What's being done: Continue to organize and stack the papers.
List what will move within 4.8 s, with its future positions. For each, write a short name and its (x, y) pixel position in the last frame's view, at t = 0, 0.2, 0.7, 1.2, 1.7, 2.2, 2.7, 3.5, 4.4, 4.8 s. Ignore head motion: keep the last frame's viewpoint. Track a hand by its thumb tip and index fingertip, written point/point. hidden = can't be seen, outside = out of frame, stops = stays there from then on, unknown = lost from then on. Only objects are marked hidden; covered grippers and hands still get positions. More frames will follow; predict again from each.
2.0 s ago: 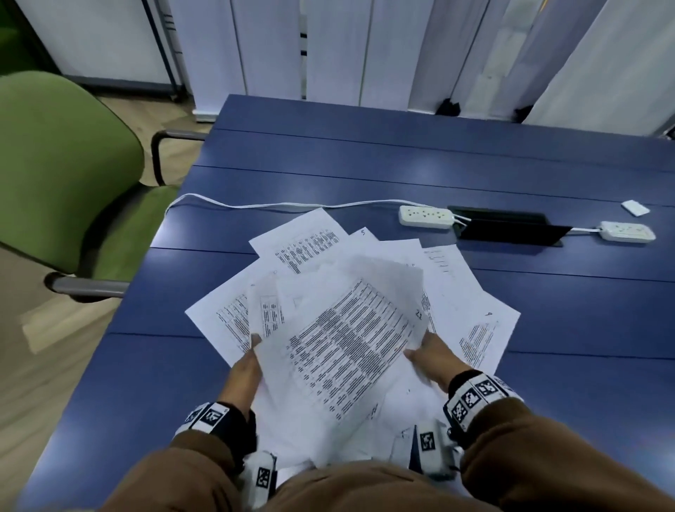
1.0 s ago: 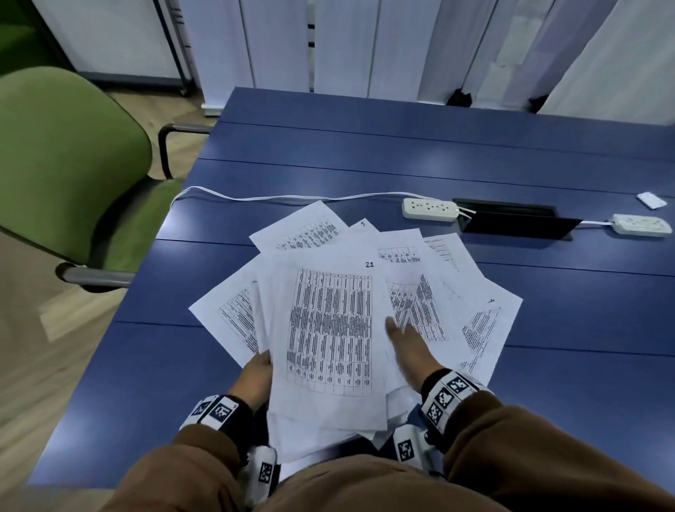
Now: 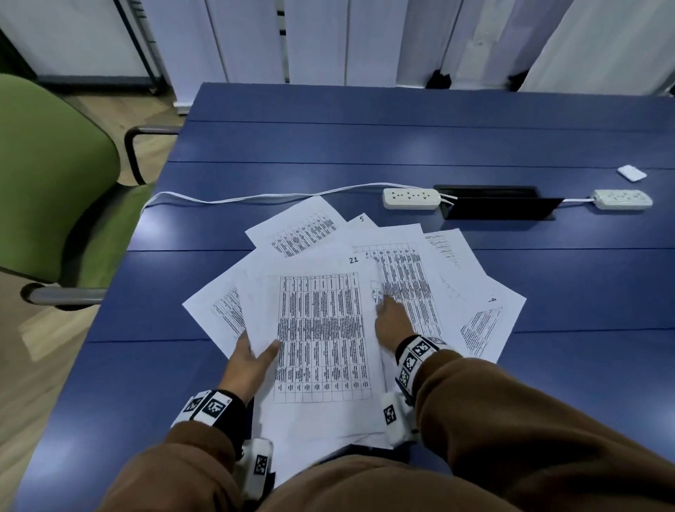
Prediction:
stack of printed white papers: (322, 343) (318, 336) (316, 335) (311, 336) (314, 336) (310, 337) (307, 335) (320, 336) (320, 338) (314, 349)
left hand: (278, 340)/(263, 324) (283, 343)/(263, 322) (282, 353)/(272, 337) (275, 323)/(258, 324) (289, 343)/(269, 326) (284, 354)/(272, 332) (284, 345)/(259, 327) (269, 315)/(293, 328) (266, 319)/(248, 324) (289, 348)/(256, 327)
right hand: (379, 308)/(379, 298) (355, 303)/(369, 285) (415, 299)/(429, 300) (400, 287)/(411, 281) (347, 343)/(356, 329) (425, 304)/(440, 301) (492, 235)/(490, 233) (420, 306)/(431, 299) (398, 375)/(388, 351) (472, 318)/(516, 333)

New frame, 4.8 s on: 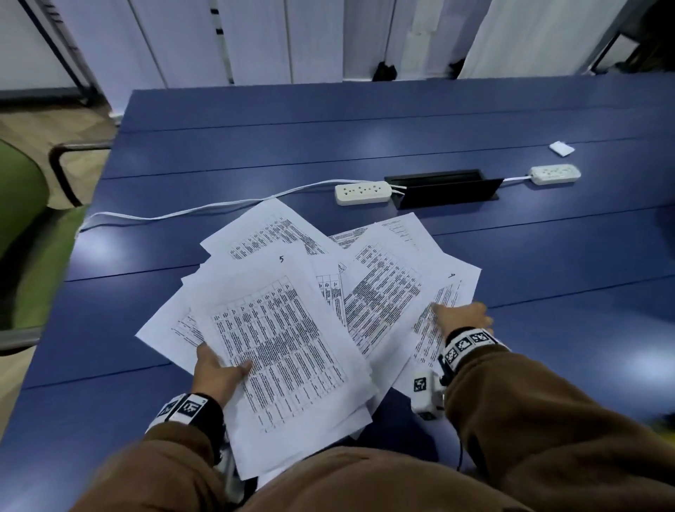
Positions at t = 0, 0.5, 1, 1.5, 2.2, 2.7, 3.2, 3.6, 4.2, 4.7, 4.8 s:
stack of printed white papers: (280, 357) (281, 362) (281, 360) (284, 363) (290, 365) (305, 360) (294, 363) (241, 355) (227, 376) (246, 360) (246, 362)
left hand: (253, 360)/(216, 343) (250, 365)/(216, 338) (248, 366)/(220, 341) (248, 364)/(219, 339) (226, 338)/(235, 354) (217, 337)/(232, 344) (262, 349)/(210, 340) (197, 375)/(165, 350) (187, 393)/(158, 392) (151, 362)/(162, 370) (165, 355)/(171, 364)
right hand: (430, 304)/(472, 311) (421, 294)/(457, 307) (409, 299)/(442, 307) (495, 173)/(499, 173) (336, 287)/(338, 298) (337, 277)/(338, 277) (330, 314)/(328, 293) (336, 283)/(361, 258) (352, 223)/(350, 218) (314, 353)/(318, 337) (311, 366)/(316, 349)

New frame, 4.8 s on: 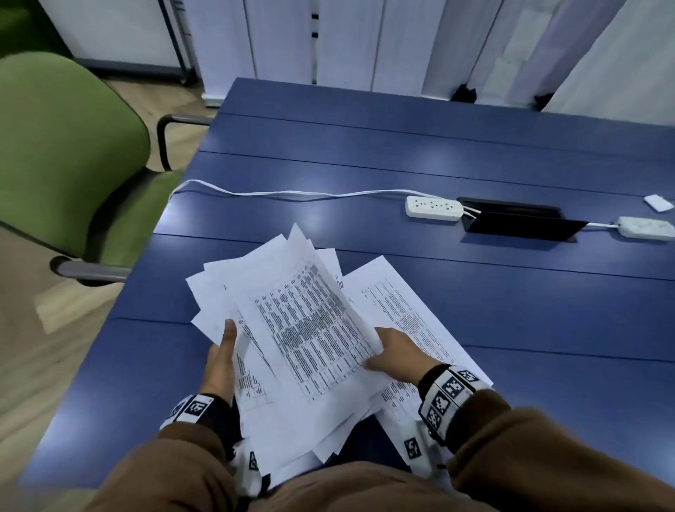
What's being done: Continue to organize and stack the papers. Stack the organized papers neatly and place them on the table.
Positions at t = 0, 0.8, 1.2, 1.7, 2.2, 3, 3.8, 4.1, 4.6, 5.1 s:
stack of printed white papers: (301, 343) (305, 358) (306, 355) (329, 351) (342, 354) (403, 248) (407, 288) (412, 288) (411, 295) (408, 276)
left hand: (236, 318)/(232, 328) (265, 358)/(251, 332) (273, 356)/(258, 334) (286, 321)/(255, 303) (314, 361)/(294, 330) (343, 276)/(342, 242) (371, 270)/(349, 229) (371, 272)/(347, 226) (380, 297)/(370, 250) (380, 244)/(363, 217)
right hand: (359, 363)/(365, 348) (398, 341)/(404, 334) (522, 238)/(531, 222) (385, 341)/(400, 324) (385, 331)/(400, 336) (453, 278)/(467, 255) (464, 281)/(535, 257) (483, 277)/(548, 272) (458, 302)/(487, 266) (460, 277)/(490, 243)

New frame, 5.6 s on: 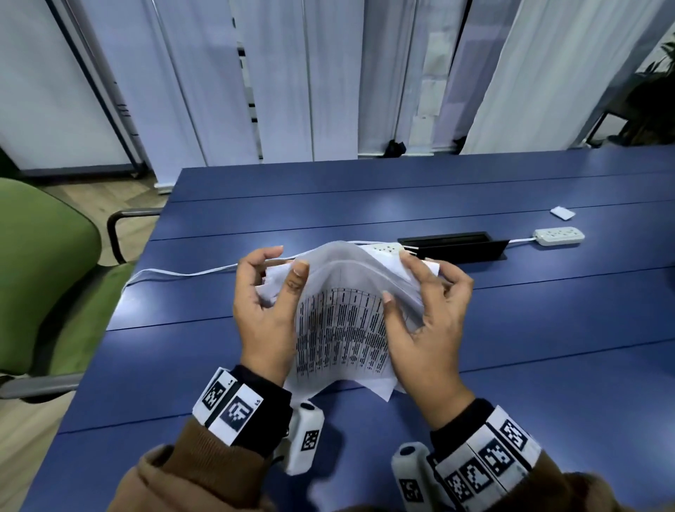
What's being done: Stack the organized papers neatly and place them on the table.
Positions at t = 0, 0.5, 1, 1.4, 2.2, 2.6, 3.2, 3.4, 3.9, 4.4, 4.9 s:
stack of printed white papers: (343, 319) (339, 321) (340, 324) (342, 319) (346, 317) (347, 321) (350, 317) (347, 321) (357, 321) (359, 318) (363, 320)
left hand: (301, 265)/(280, 251) (301, 245)/(281, 247) (285, 250)/(273, 249) (279, 246)/(272, 242) (300, 248)/(286, 257) (281, 255)/(278, 250) (289, 257)/(285, 250) (290, 258)/(287, 253) (331, 311)/(315, 283) (335, 321)/(322, 292) (340, 328)/(326, 298)
right hand: (389, 296)/(403, 257) (385, 314)/(387, 275) (396, 305)/(406, 281) (393, 303)/(396, 279) (410, 314)/(385, 294) (413, 296)/(426, 253) (404, 299)/(413, 260) (398, 300)/(407, 266) (401, 303)/(418, 266) (400, 299)/(407, 271) (393, 311)/(426, 279)

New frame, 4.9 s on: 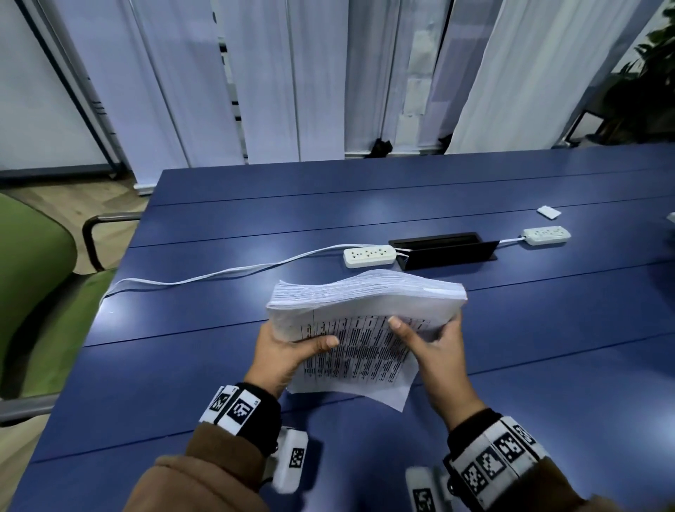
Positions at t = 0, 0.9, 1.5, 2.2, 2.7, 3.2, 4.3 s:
stack of printed white papers: (361, 334) (351, 328) (344, 319) (346, 314) (324, 337) (320, 348) (321, 353)
left hand: (338, 344)/(320, 310) (313, 326)/(296, 297) (315, 313)/(304, 291) (330, 316)/(322, 248) (250, 326)/(243, 309) (259, 356)/(239, 329) (222, 321)/(221, 334)
right hand: (393, 325)/(423, 287) (380, 321)/(396, 297) (377, 317)/(385, 297) (393, 314)/(372, 292) (408, 328)/(420, 319) (393, 337)/(404, 314) (399, 356)/(421, 317)

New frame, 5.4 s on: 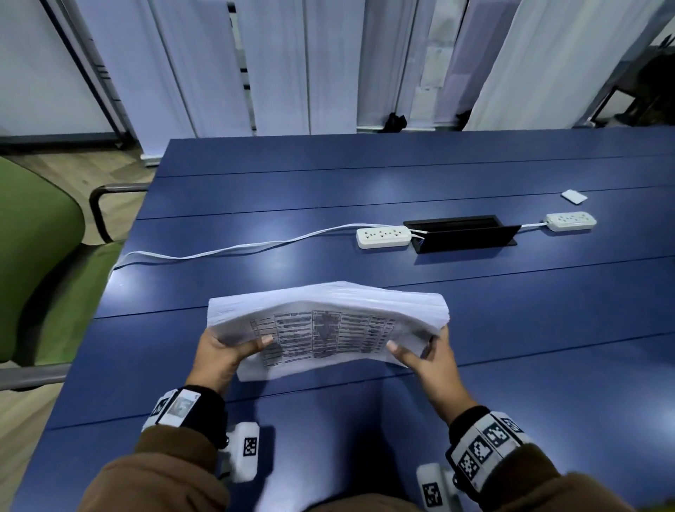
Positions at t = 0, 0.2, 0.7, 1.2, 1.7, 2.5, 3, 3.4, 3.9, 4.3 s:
stack of printed white papers: (329, 327) (327, 329) (328, 332) (327, 306) (331, 317) (334, 320) (332, 320) (331, 327) (318, 330) (298, 284)
left hand: (275, 345)/(260, 317) (267, 350)/(255, 324) (261, 350)/(255, 330) (258, 320)/(252, 310) (245, 285)/(237, 290) (244, 291)/(239, 304) (242, 293)/(242, 314) (238, 293)/(234, 318) (235, 298)/(230, 305) (286, 312)/(275, 315)
right hand: (391, 344)/(415, 312) (396, 355)/(417, 317) (406, 339)/(418, 308) (400, 314)/(409, 291) (409, 311)/(416, 285) (417, 322)/(436, 283) (411, 320)/(415, 291) (432, 330)/(415, 304) (334, 314)/(329, 302) (353, 301)/(355, 285)

